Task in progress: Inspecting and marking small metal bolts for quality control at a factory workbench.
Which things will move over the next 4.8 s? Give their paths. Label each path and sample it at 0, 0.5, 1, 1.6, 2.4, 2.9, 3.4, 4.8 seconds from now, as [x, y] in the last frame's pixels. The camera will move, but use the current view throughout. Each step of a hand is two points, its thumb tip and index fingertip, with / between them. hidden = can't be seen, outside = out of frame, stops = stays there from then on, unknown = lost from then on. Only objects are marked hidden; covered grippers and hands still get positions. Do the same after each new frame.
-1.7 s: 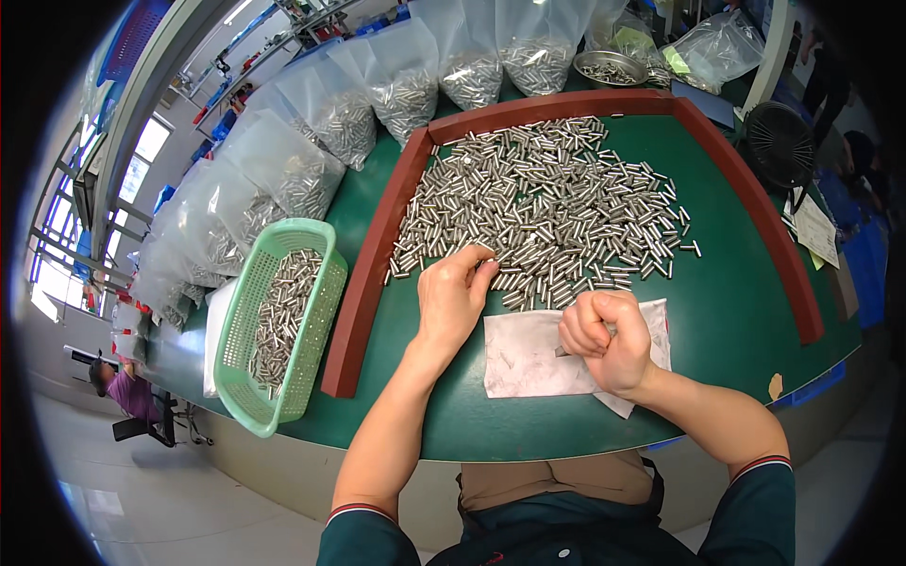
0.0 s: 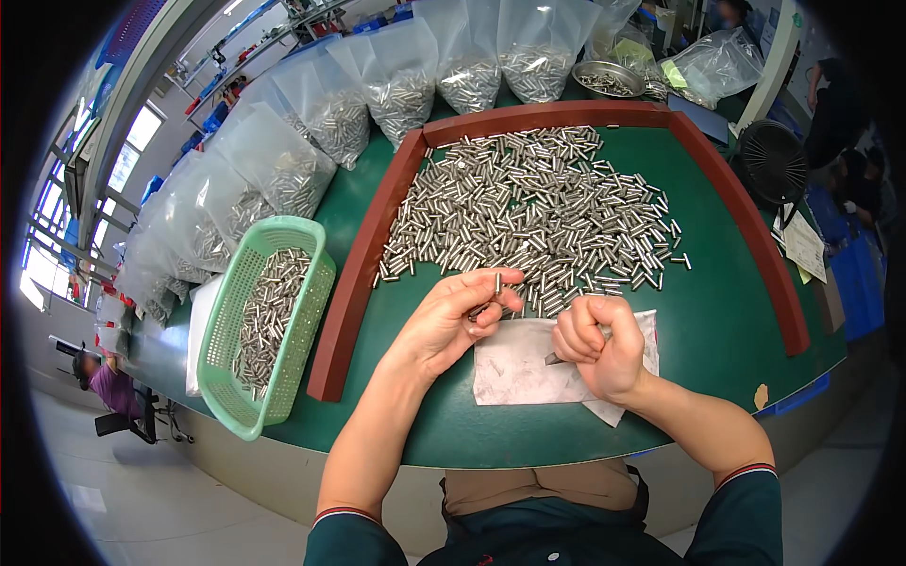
small steel pin: hidden hidden hidden hidden [471, 272] [494, 291] [506, 285] [529, 317]
left hand: [495, 284]/[514, 277] [460, 259]/[456, 283] [476, 291]/[467, 284] [446, 261]/[451, 265] [460, 272]/[468, 266] [465, 274]/[490, 281] [482, 290]/[491, 276] [524, 320]/[528, 311]
right hand: [585, 303]/[600, 345] [586, 303]/[601, 345] [583, 302]/[599, 343] [554, 300]/[570, 340] [554, 296]/[561, 339] [551, 290]/[560, 334] [545, 286]/[555, 326] [580, 299]/[595, 340]

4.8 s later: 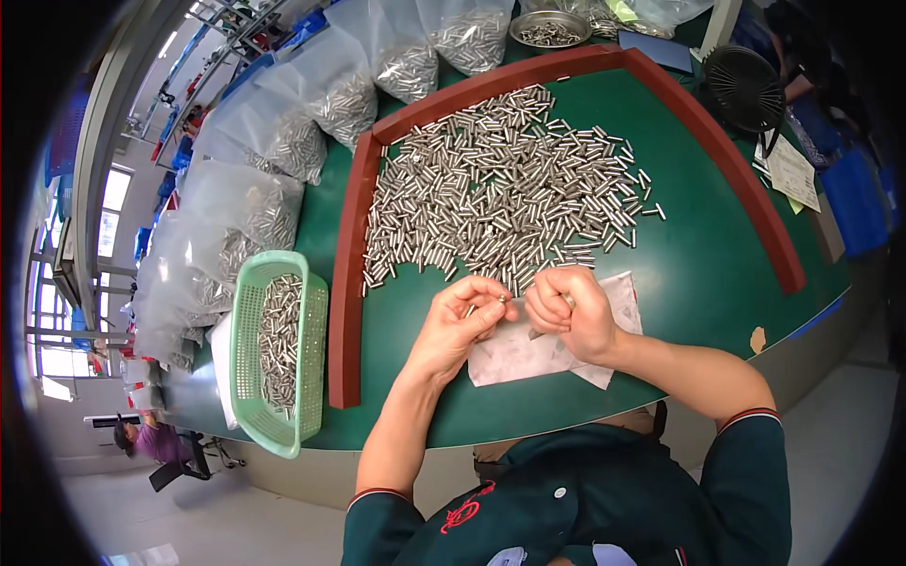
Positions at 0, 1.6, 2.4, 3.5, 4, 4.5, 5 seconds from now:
small steel pin: [503, 299] [520, 334] [517, 329] hidden hidden hidden hidden
left hand: [498, 303]/[501, 293] [511, 340]/[502, 340] [507, 332]/[496, 337] [451, 280]/[439, 278] [446, 284]/[451, 278] [442, 280]/[458, 272] [442, 280]/[449, 295]
right hand: [545, 277]/[567, 313] [547, 288]/[569, 325] [539, 304]/[562, 335] [548, 291]/[572, 327] stops

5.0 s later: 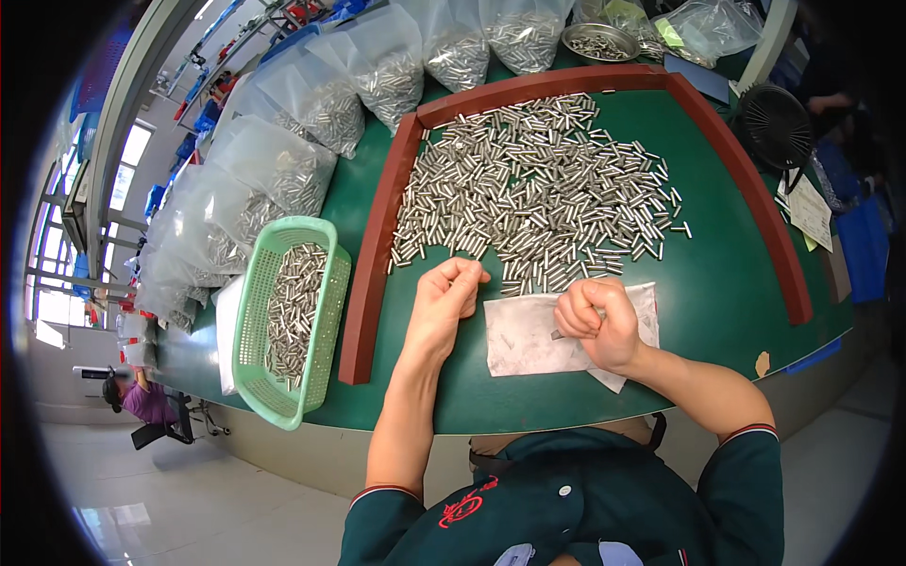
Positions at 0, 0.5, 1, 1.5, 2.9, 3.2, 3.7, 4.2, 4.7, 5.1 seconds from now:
small steel pin: hidden hidden hidden [503, 276] [543, 336] [541, 336] [514, 325] [482, 311] hidden hidden
left hand: [476, 268]/[480, 284] [500, 268]/[488, 266] [477, 264]/[477, 265] [495, 280]/[504, 268] [533, 343]/[525, 343] [533, 342]/[525, 341] [534, 338]/[524, 340] [472, 306]/[485, 307] [460, 245]/[440, 254] [462, 242]/[442, 255]
right hand: [581, 289]/[599, 325] [558, 288]/[574, 321] [558, 283]/[574, 320] [577, 288]/[597, 321] [583, 286]/[596, 327] [581, 290]/[595, 329] [559, 306]/[579, 340] [587, 289]/[602, 324] stops

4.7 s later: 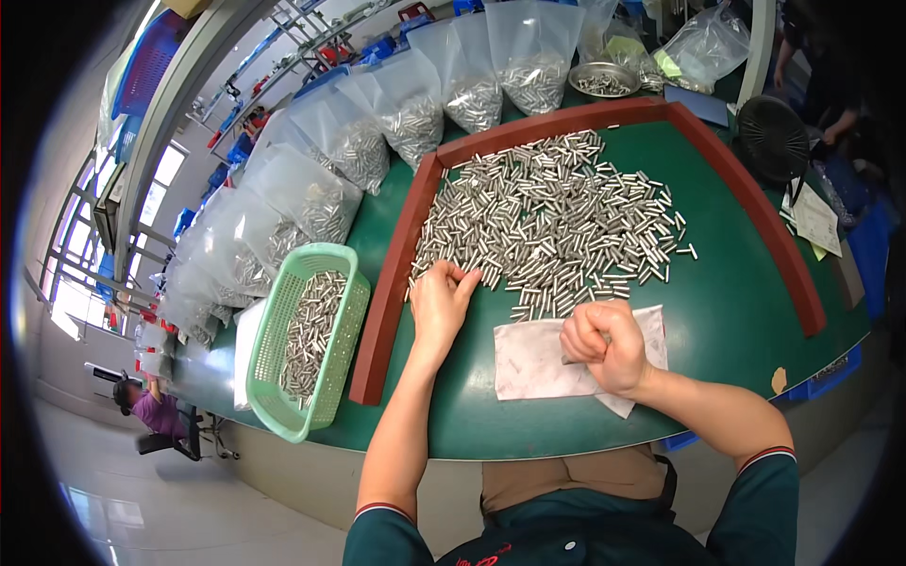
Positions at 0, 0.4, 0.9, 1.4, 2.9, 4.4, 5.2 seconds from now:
left hand: [473, 275]/[454, 284] [475, 273]/[457, 285] [466, 271]/[453, 281] [495, 294]/[497, 286] [472, 278]/[484, 294] [503, 291]/[507, 281] [515, 297]/[525, 289]
right hand: [586, 313]/[604, 350] [585, 312]/[604, 349] [568, 319]/[591, 352] [576, 323]/[596, 355] [583, 312]/[602, 350] [568, 310]/[583, 347] [580, 308]/[599, 343]

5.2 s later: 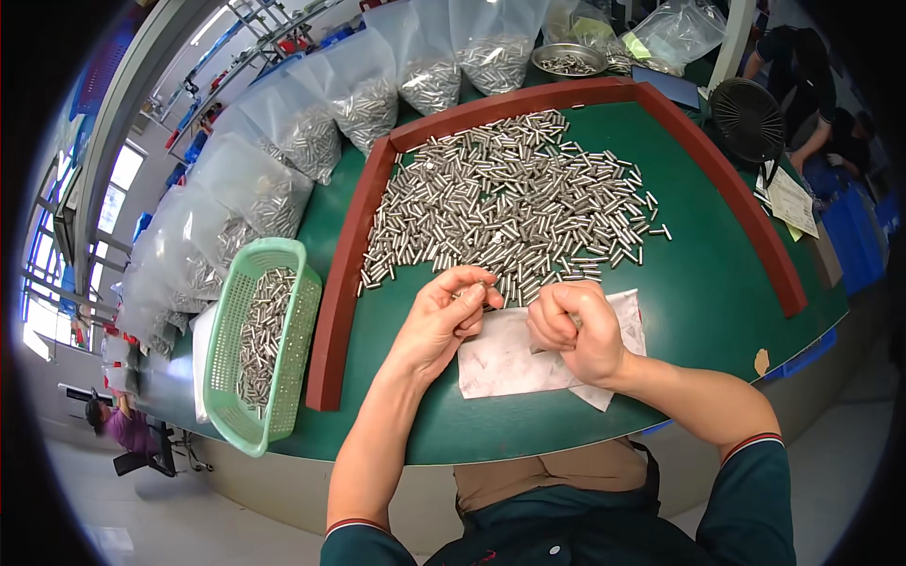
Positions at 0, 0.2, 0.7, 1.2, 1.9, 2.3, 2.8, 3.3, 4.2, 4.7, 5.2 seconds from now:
small steel pin: [488, 286] [482, 287] [467, 284] hidden hidden hidden hidden hidden hidden hidden hidden
handful of steel pins: [460, 296] [460, 324] [457, 307] hidden hidden hidden hidden hidden hidden hidden hidden
small steel pin: hidden hidden hidden hidden hidden [455, 263] [459, 269] [458, 274] [521, 340] hidden hidden
left hand: [477, 286]/[488, 278] [473, 280]/[490, 275] [453, 271]/[483, 276] [256, 281]/[253, 278] [465, 284]/[463, 279] [452, 274]/[453, 264] [452, 276]/[456, 269] [453, 275]/[467, 268] [510, 342]/[504, 337] [501, 347]/[495, 343] [505, 343]/[496, 338]
right hand: [551, 295]/[573, 332] [554, 295]/[576, 332] [554, 285]/[576, 330] [566, 282]/[584, 327] [561, 289]/[581, 329] [559, 287]/[580, 327] unknown

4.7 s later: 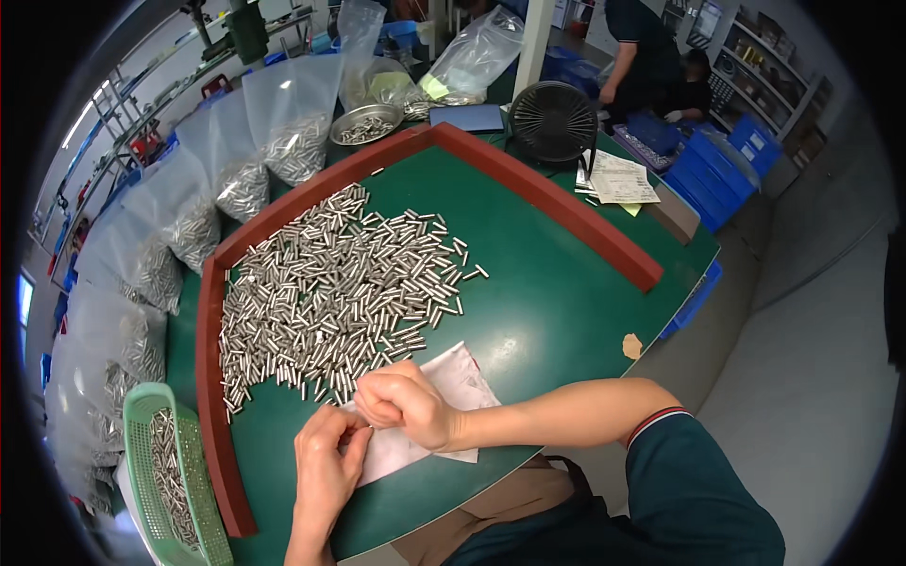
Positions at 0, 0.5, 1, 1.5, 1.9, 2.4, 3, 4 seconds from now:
left hand: [361, 433]/[353, 432] [363, 428]/[353, 426] [360, 427]/[352, 421] [356, 426]/[352, 420] [354, 424]/[349, 417] [312, 399]/[320, 389] [307, 391]/[325, 382] [328, 383]/[320, 383]
right hand: [368, 387]/[400, 412] [365, 384]/[392, 416] [360, 399]/[385, 425] [353, 407]/[348, 435] [360, 413]/[351, 442] [370, 392]/[396, 420] [377, 389]/[407, 417] unknown

